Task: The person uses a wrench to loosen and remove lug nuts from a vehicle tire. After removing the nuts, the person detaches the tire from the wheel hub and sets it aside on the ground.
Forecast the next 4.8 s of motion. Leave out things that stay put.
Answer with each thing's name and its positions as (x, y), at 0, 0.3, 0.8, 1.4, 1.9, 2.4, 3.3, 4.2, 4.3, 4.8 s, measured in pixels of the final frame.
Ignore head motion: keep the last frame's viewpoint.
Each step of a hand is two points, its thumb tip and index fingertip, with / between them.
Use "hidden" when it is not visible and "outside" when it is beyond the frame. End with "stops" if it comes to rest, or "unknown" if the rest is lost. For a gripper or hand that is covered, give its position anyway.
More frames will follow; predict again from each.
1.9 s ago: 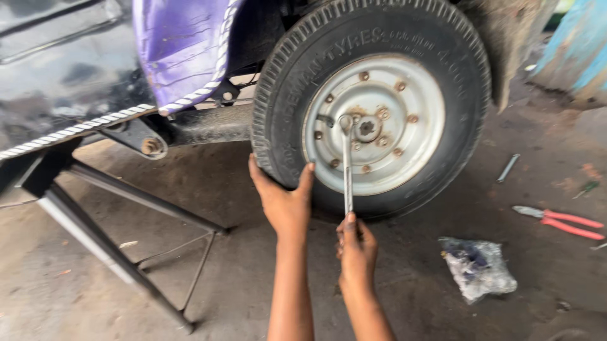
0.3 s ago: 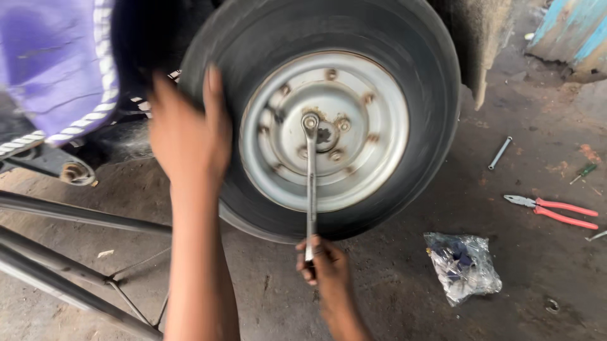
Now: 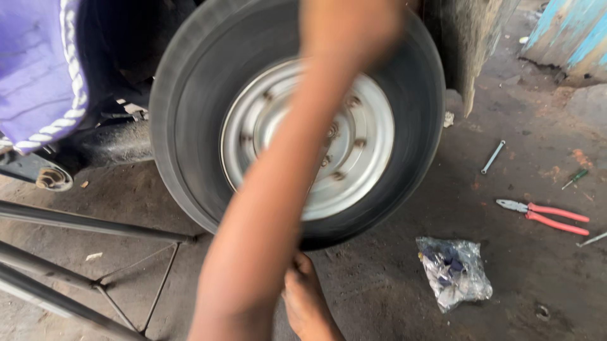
black tire with white rim: (307, 118) (306, 113) (328, 116) (322, 129) (311, 120) (304, 122) (292, 125) stops
long silver ring wrench: (293, 200) (287, 208) outside stops
metal lug nut: hidden hidden hidden hidden hidden hidden hidden (338, 126) (335, 128) (323, 132)
right hand: (276, 251)/(268, 258) (264, 259)/(255, 261) (193, 277)/(182, 267) (412, 250)/(394, 249) (392, 241)/(376, 240) (203, 316)/(203, 309) outside (330, 130)/(343, 132) (329, 130)/(340, 127) (329, 138)/(328, 119)

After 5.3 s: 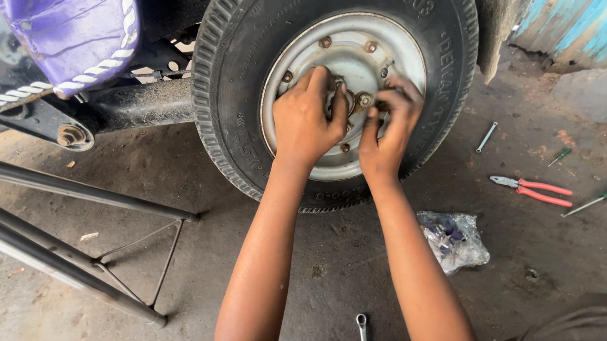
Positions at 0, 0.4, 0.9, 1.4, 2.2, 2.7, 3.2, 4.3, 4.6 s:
metal lug nut: (365, 99) (369, 99) (365, 99) (365, 99) (358, 98) (358, 97) (363, 103) (334, 155) (334, 155)
metal lug nut: (338, 85) (343, 85) (341, 87) (338, 86) (337, 88) (336, 88) (338, 88) (335, 91) (357, 276)
left hand: (347, 90)/(332, 77) (347, 93)/(337, 83) (348, 91)/(335, 82) (344, 94)/(331, 82) (323, 100)/(328, 87) (327, 105)/(336, 85) (335, 99)/(336, 75) (330, 107)/(328, 86) (328, 103)/(325, 100)
right hand: (369, 108)/(373, 100) (375, 115)/(369, 108) (363, 107)/(365, 103) (362, 105)/(371, 98) (373, 115)/(361, 93) (371, 114)/(360, 92) (367, 110)/(365, 92) (392, 107)/(387, 106) (396, 110)/(389, 108)

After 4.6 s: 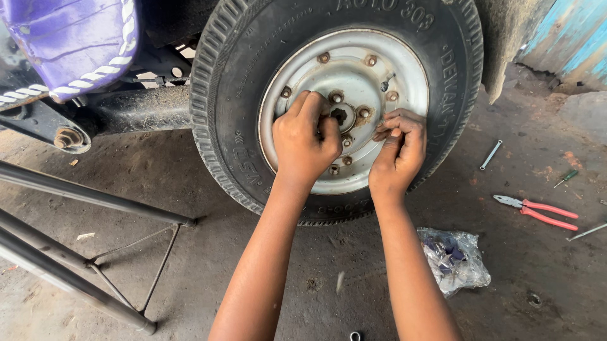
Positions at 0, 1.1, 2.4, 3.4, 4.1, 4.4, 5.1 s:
metal lug nut: (340, 281) (340, 281) (340, 281) hidden (371, 187) (339, 172) (336, 163)
left hand: (326, 117)/(323, 113) (302, 186)/(307, 160) (294, 234)/(299, 208) (293, 236)/(295, 196) (312, 206)/(310, 183) (318, 194)/(308, 171) (325, 194)/(311, 170)
right hand: (396, 125)/(389, 124) outside (388, 209)/(385, 224) (414, 288)/(417, 290) (372, 189)/(384, 172) (342, 182)/(339, 169) (343, 169)/(339, 157)

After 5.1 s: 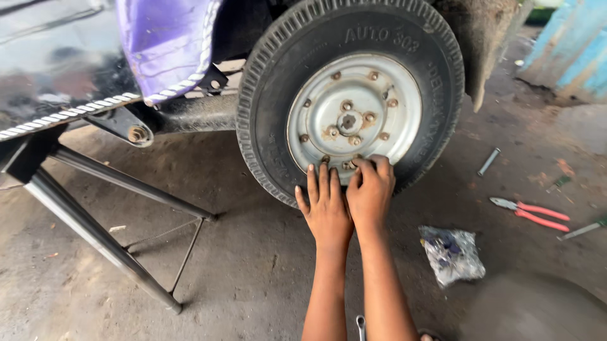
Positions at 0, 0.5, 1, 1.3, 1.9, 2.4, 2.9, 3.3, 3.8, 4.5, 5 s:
metal lug nut: (354, 164) (336, 169) (345, 173) hidden hidden hidden (339, 203) (339, 203) (339, 203) (340, 187) (340, 174)
metal lug nut: (355, 140) (355, 140) (355, 140) (355, 140) (360, 143) (357, 147) (354, 151) (357, 149) (359, 149) (355, 154) (356, 150)
left hand: (344, 190)/(333, 171) (336, 190)/(329, 171) (342, 189)/(331, 175) (344, 206)/(339, 179) (333, 152)/(341, 127) (326, 155)/(331, 137) (325, 156)/(337, 141) (340, 186)/(349, 178) outside outside (349, 189)/(343, 177)
right hand: (358, 170)/(356, 160) (346, 168)/(348, 160) (346, 179)/(341, 167) (355, 178)/(362, 162) (348, 158)/(373, 161) (352, 154)/(365, 154) (366, 157)/(369, 155) (362, 156)/(367, 148) (357, 158)/(366, 150) (357, 159)/(362, 150) (368, 158)/(357, 150)

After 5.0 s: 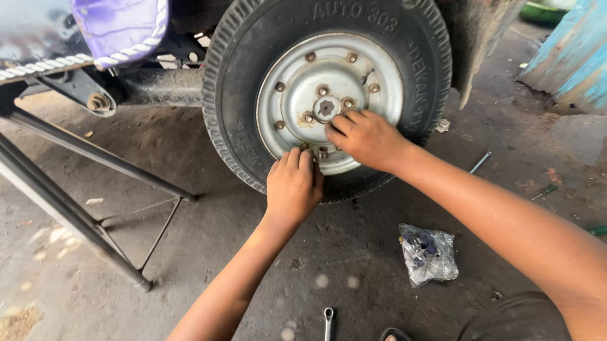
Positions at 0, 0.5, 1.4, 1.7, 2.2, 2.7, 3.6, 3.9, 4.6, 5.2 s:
metal lug nut: (309, 153) (314, 151) (322, 146) (324, 146) (321, 152) hidden hidden hidden hidden hidden
left hand: (318, 170)/(312, 157) (317, 165)/(319, 151) (317, 167)/(322, 147) (318, 167)/(323, 146) (313, 158)/(308, 132) (309, 134)/(312, 115) (295, 143)/(305, 115) stops
right hand: (341, 139)/(330, 129) (338, 141)/(329, 132) (339, 141)/(329, 129) (340, 141)/(329, 128) (328, 148)/(329, 123) (324, 129)/(342, 125) (339, 140)/(329, 118) (327, 136)/(347, 129) (335, 142)/(329, 129) (336, 136)/(342, 131)

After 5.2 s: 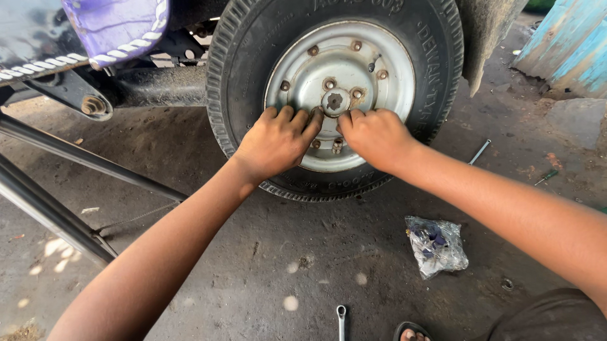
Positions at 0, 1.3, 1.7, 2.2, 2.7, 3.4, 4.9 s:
metal lug nut: (342, 123) (343, 125) (343, 126) (347, 143) (341, 143) (340, 143) (348, 148)
right hand: (348, 128)/(353, 123) (354, 139)/(348, 134) (346, 134)/(342, 122) (353, 150)/(351, 142) (343, 147)/(347, 141) (341, 148)/(342, 141) (351, 155)/(356, 142)

